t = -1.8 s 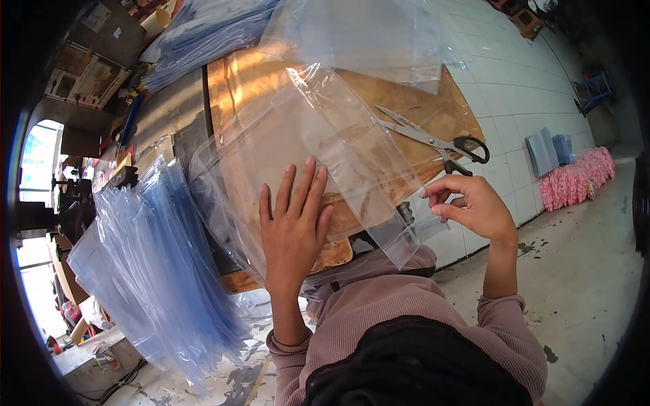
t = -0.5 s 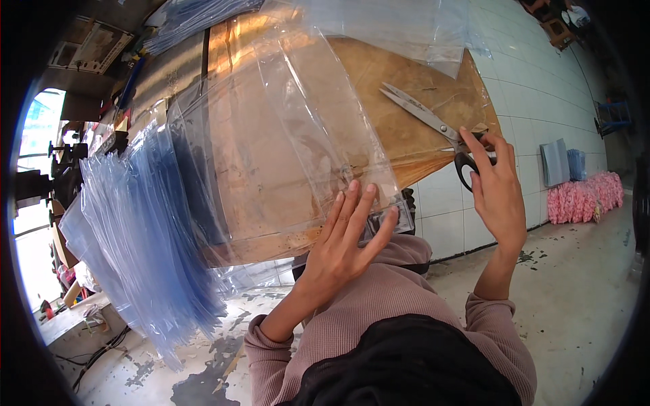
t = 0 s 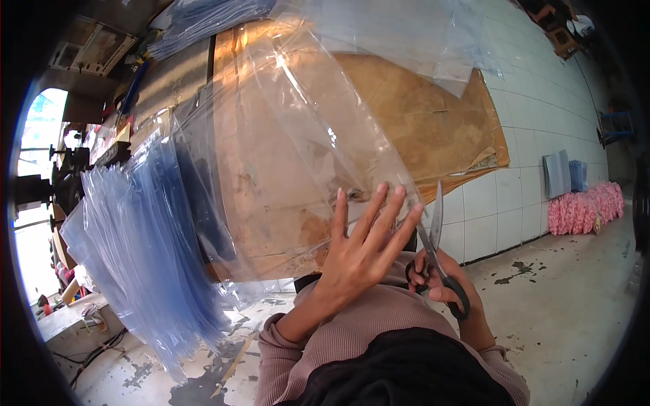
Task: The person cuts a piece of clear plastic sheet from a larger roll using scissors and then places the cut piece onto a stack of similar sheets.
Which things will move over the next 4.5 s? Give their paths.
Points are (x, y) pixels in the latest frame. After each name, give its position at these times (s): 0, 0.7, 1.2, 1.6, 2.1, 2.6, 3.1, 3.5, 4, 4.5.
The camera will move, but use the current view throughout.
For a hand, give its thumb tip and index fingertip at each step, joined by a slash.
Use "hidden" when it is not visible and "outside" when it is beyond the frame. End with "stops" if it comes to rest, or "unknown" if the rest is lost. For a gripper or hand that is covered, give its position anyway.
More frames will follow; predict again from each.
black-handled scissors: (432, 251) (435, 235) (435, 233) (433, 231) (430, 229) (428, 223) (424, 216) stops
right hand: (429, 297)/(417, 266) (442, 285)/(426, 255) (447, 285)/(428, 255) (433, 290)/(429, 254) (432, 286)/(425, 254) (434, 281)/(421, 247) (429, 276)/(420, 238) (422, 276)/(421, 238) (420, 274)/(419, 234) (422, 270)/(419, 234)

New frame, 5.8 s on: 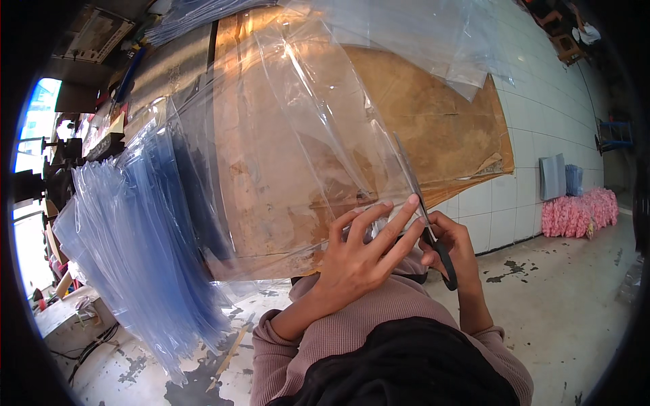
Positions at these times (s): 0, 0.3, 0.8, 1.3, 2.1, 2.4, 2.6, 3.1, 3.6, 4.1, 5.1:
black-handled scissors: (421, 206) (441, 207) (414, 138) (415, 138) (415, 138) (420, 142) (446, 190) (428, 252) (426, 239) (424, 235) (424, 228)
clear folded plastic sheet: (297, 155) (283, 158) (264, 161) (273, 164) (283, 160) (290, 160) (290, 163) stops
left hand: (398, 246)/(415, 216) (349, 258)/(367, 215) (335, 267)/(335, 243) (365, 255)/(365, 221) (360, 258)/(372, 218) (381, 260)/(385, 214) (382, 257)/(386, 208) (391, 254)/(412, 217) (395, 260)/(416, 220) (400, 262)/(415, 220) (398, 268)/(416, 222)
right hand: (411, 267)/(416, 226) (432, 258)/(447, 215) (428, 196)/(431, 165) (381, 249)/(372, 235) (477, 142)/(489, 128) (446, 191)/(456, 146) (437, 243)/(454, 191) (410, 293)/(415, 263) (407, 287)/(417, 250) (407, 290)/(415, 252) (421, 285)/(413, 242)

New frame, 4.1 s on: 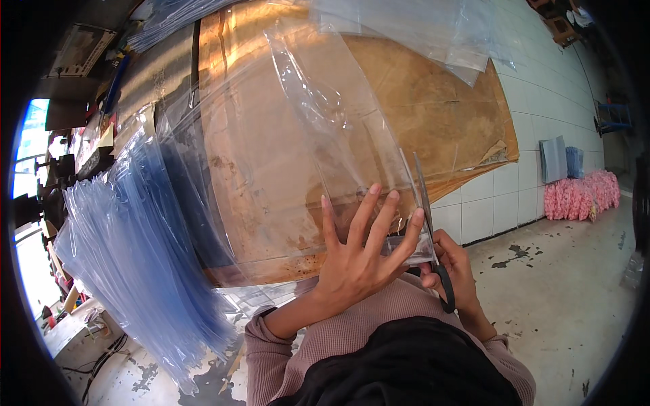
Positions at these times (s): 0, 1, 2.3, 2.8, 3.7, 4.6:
black-handled scissors: (429, 229) (429, 224) (428, 216) (426, 213) (425, 207) (434, 141)
left hand: (405, 256)/(419, 214) (403, 262)/(420, 217) (406, 264)/(416, 219) (409, 265)/(416, 219) (398, 266)/(417, 219) (370, 271)/(377, 252)
right hand: (413, 287)/(420, 246) (428, 283)/(418, 235) (419, 281)/(415, 223) (418, 281)/(413, 218) (419, 279)/(413, 213) (424, 221)/(425, 196)

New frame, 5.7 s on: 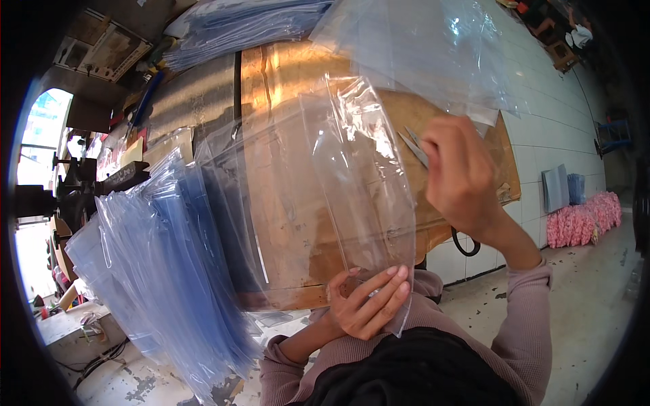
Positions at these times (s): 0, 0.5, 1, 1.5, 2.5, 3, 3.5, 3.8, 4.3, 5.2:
black-handled scissors: (431, 166) (431, 166) (431, 166) (431, 166) (431, 166) (431, 166) (431, 166) (431, 166) (456, 187) (473, 251)
clear folded plastic sheet: (312, 201) (320, 194) (323, 195) (322, 193) (332, 190) (343, 200) hidden (359, 189) (369, 174) (361, 175)
left hand: (395, 290)/(404, 283) (404, 297)/(414, 294) (404, 302)/(414, 294) (400, 304)/(417, 294) (404, 302)/(417, 291) (418, 311)/(425, 283) (392, 312)/(405, 296) (411, 323)/(424, 304) (421, 277)/(443, 250) (419, 264)/(425, 237)
right hand: (434, 140)/(433, 137) (499, 43)/(498, 26) (441, 245)/(438, 235) (438, 237)/(439, 232) (523, 128)/(521, 108) (433, 84)/(434, 85) unknown

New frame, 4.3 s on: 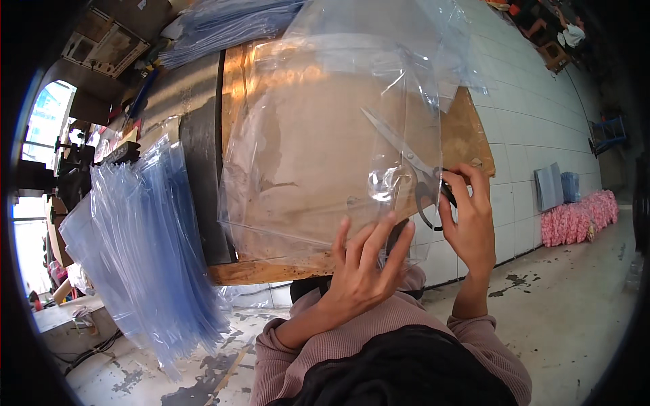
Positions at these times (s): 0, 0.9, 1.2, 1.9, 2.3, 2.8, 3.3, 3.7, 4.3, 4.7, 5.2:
black-handled scissors: (416, 162) (438, 227) (467, 230) (461, 223) (426, 239) stops
clear folded plastic sheet: (330, 154) (322, 155) (334, 157) (312, 161) stops
left hand: (390, 258)/(407, 226) (386, 243)/(388, 213) (409, 240)/(410, 211) (394, 228)/(397, 194) (401, 222)/(406, 193) (397, 219)/(397, 200) (398, 219)/(400, 194) (400, 220)/(405, 193) stops
right hand: (444, 196)/(443, 173) (425, 275)/(428, 234) (436, 245)/(450, 228) (425, 246)/(436, 225) (402, 274)/(412, 255) (411, 263)/(429, 245) (404, 269)/(418, 254) stops

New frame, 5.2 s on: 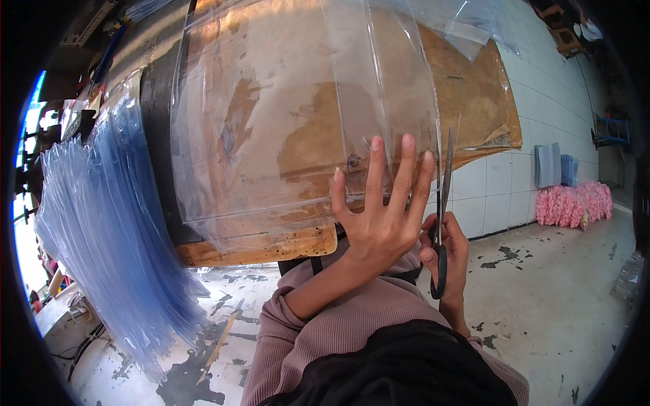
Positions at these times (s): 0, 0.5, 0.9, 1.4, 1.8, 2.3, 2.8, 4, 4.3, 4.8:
black-handled scissors: (441, 210) (441, 210) (443, 212) (443, 211) (443, 208) (444, 205) (444, 203) (447, 118) stops
clear folded plastic sheet: (305, 114) (305, 113) (305, 113) (305, 115) (306, 115) (305, 115) (306, 116) (285, 112) (286, 115) (288, 118)
left hand: (414, 190)/(420, 155) (411, 189)/(420, 156) (415, 191)/(421, 156) (413, 189)/(424, 156) (417, 192)/(425, 159) (417, 192)/(424, 157) (420, 195)/(425, 158) (385, 225)/(398, 188) (385, 229)/(395, 194) (382, 232)/(394, 208)
right hand: (414, 251)/(426, 224) (414, 254)/(426, 226) (421, 263)/(426, 227) (418, 257)/(429, 226) (416, 255)/(431, 226) (416, 256)/(429, 224) (418, 256)/(428, 221) (469, 180)/(476, 146) (424, 240)/(415, 231) (433, 196)/(435, 187)

